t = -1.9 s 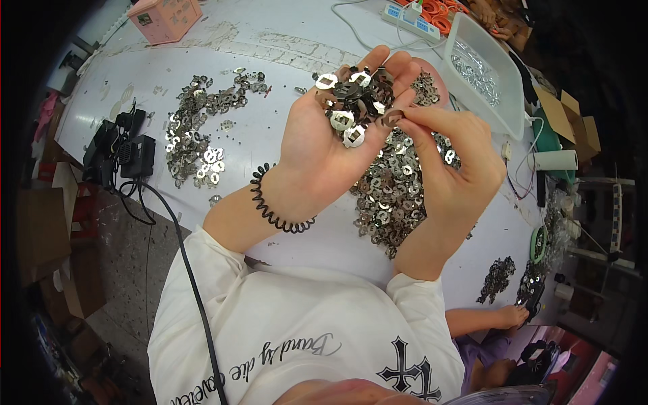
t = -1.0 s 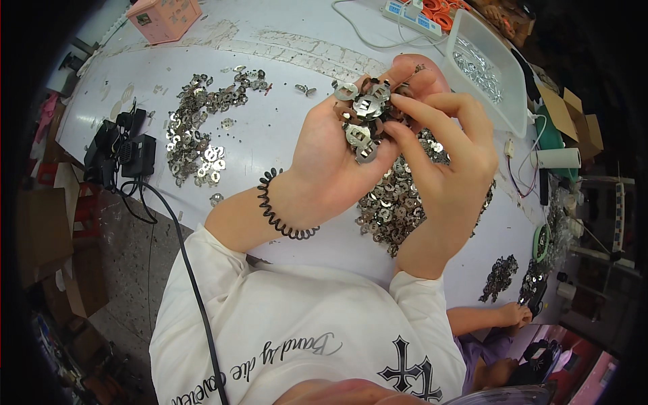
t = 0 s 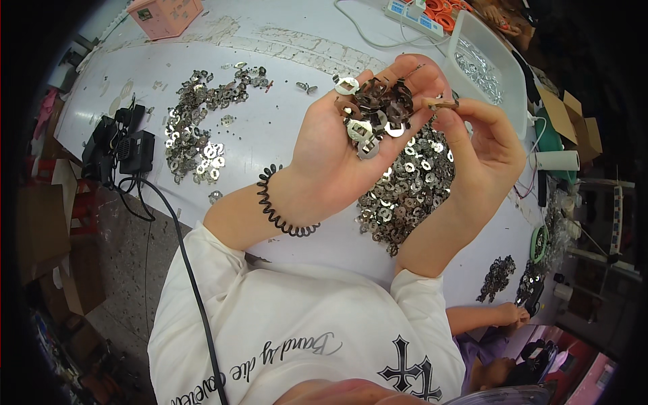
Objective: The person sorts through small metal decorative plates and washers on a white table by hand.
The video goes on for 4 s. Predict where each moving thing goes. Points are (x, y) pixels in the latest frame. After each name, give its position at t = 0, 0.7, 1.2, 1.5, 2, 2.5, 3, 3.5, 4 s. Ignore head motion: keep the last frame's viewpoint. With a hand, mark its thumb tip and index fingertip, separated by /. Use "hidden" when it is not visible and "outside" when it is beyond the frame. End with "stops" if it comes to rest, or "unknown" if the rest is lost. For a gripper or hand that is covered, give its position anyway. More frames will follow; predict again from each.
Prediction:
left hand: (362, 76)/(409, 56) (363, 77)/(416, 66) (364, 79)/(412, 63) (353, 68)/(411, 59) (368, 81)/(419, 72) (364, 90)/(418, 78) (368, 82)/(418, 73) (364, 80)/(416, 70) (369, 78)/(419, 68)
right hand: (437, 112)/(447, 103) (402, 129)/(416, 118) (412, 123)/(421, 114) (415, 135)/(425, 120) (421, 128)/(434, 112) (408, 127)/(416, 116) (469, 122)/(477, 113) (413, 133)/(425, 127) (429, 121)/(436, 115)

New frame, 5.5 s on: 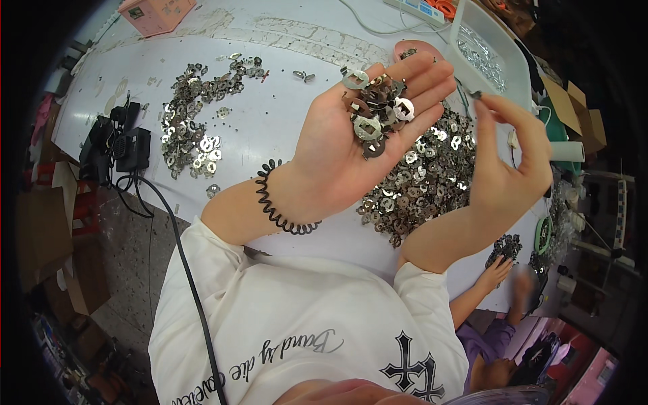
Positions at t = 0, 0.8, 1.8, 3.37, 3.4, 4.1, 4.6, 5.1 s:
handful of metal plates: (377, 109) (374, 111) (374, 112) (384, 124) (384, 124) (388, 135) stops
left hand: (367, 66)/(427, 58) (361, 62)/(425, 52) (365, 65)/(427, 58) (381, 73)/(436, 69) (381, 72)/(436, 69) (394, 85)/(436, 86) (383, 75)/(442, 73) (390, 81)/(443, 81)
right hand: (465, 109)/(477, 96) (440, 135)/(451, 129) (427, 127)/(440, 114) (462, 123)/(468, 109) (462, 123)/(468, 110) (437, 112)/(446, 93) (457, 126)/(465, 112) (427, 128)/(429, 107)

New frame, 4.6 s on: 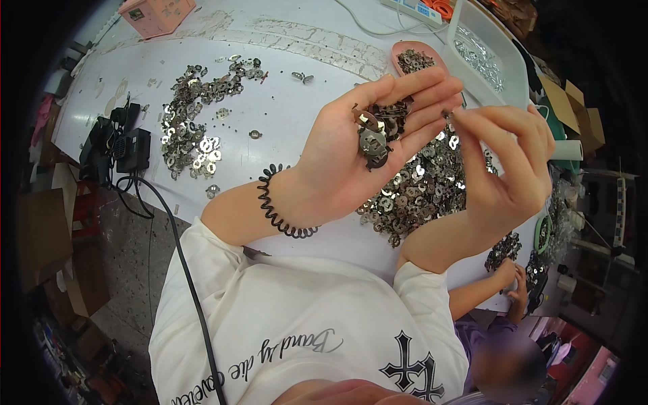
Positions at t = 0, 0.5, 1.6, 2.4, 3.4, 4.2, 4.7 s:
handful of metal plates: (380, 130) (382, 133) (384, 137) (383, 132) (382, 134) (196, 175) (212, 186)
left hand: (380, 74)/(438, 72) (387, 81)/(439, 80) (386, 81)/(441, 79) (385, 78)/(441, 79) (381, 77)/(440, 73) (187, 153)/(196, 121) (198, 164)/(207, 134)
right hand: (454, 124)/(461, 110) (424, 126)/(426, 106) (434, 123)/(443, 106) (491, 119)/(500, 107) (435, 143)/(442, 117) (451, 161)/(448, 142) (342, 129)/(340, 121)

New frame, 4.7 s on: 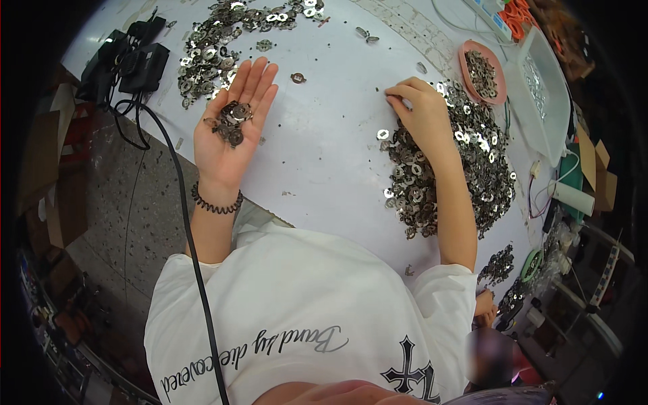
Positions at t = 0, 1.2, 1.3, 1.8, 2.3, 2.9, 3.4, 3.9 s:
handful of metal plates: (231, 123) (260, 126) (259, 125) (246, 123) (218, 124) (176, 129) (187, 125) (189, 120)
pair of metal plates: (367, 35) (367, 35) (367, 35) (354, 31) hidden hidden hidden hidden
left hand: (220, 94)/(242, 61) (248, 94)/(284, 72) (247, 94)/(282, 70) (234, 94)/(263, 67) (196, 102)/(204, 68) (153, 119)/(154, 91) (168, 109)/(173, 80) (172, 103)/(176, 75)
right hand: (389, 101)/(390, 92) (416, 76)/(411, 62) (390, 54)/(383, 36) (366, 34)/(360, 25) (411, 97)/(424, 97) (408, 116)/(407, 102) (244, 136)/(232, 124) (249, 128)/(245, 122)

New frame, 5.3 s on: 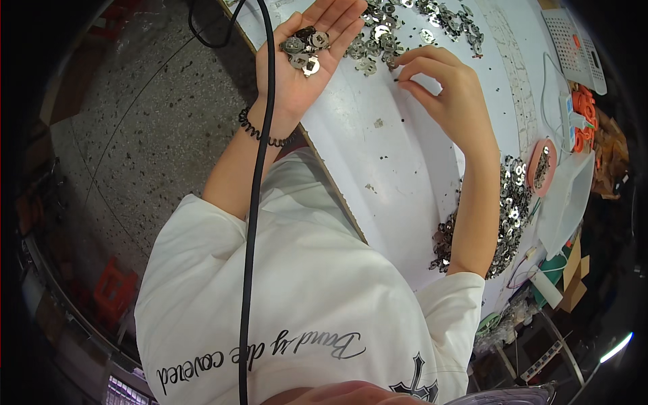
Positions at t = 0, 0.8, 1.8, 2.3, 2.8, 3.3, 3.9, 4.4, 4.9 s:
handful of metal plates: (305, 50) (306, 50) (303, 53) (303, 52) (295, 53) (292, 46) (302, 48) stops
round tabbed metal plate: hidden hidden hidden hidden hidden hidden (407, 82) (417, 96) (417, 91)
left hand: (295, 18)/outside (297, 18)/outside (292, 21)/outside (293, 19)/outside (287, 22)/(313, 0) (292, 14)/outside stops
right hand: (405, 82)/(406, 77) (383, 99)/(381, 90) (414, 91)/(404, 79) (422, 84)/(408, 64) (419, 86)/(407, 67) (421, 87)/(414, 78) (441, 94)/(421, 72) (433, 109)/(423, 96) (440, 92)/(443, 87)

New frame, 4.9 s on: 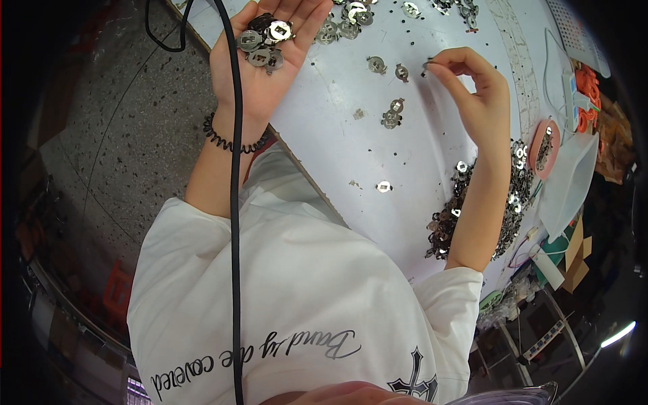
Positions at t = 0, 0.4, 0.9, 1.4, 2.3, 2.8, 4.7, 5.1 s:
round tabbed metal plate: (377, 65) (377, 65) (374, 68) (387, 96) (387, 96) hidden hidden hidden
round tabbed metal plate: (427, 67) (432, 79) (431, 81) (430, 84) (430, 84) hidden hidden hidden
small cluster of metal plates: (392, 113) (392, 113) (392, 113) (392, 113) (392, 113) hidden (412, 85) (433, 115)
right hand: (429, 71)/(433, 66) (439, 85)/(440, 79) (398, 99)/(392, 85) (440, 73)/(432, 55) (411, 120)/(410, 103) (368, 138)/(369, 100) (410, 99)/(412, 76) (433, 131)/(436, 100)

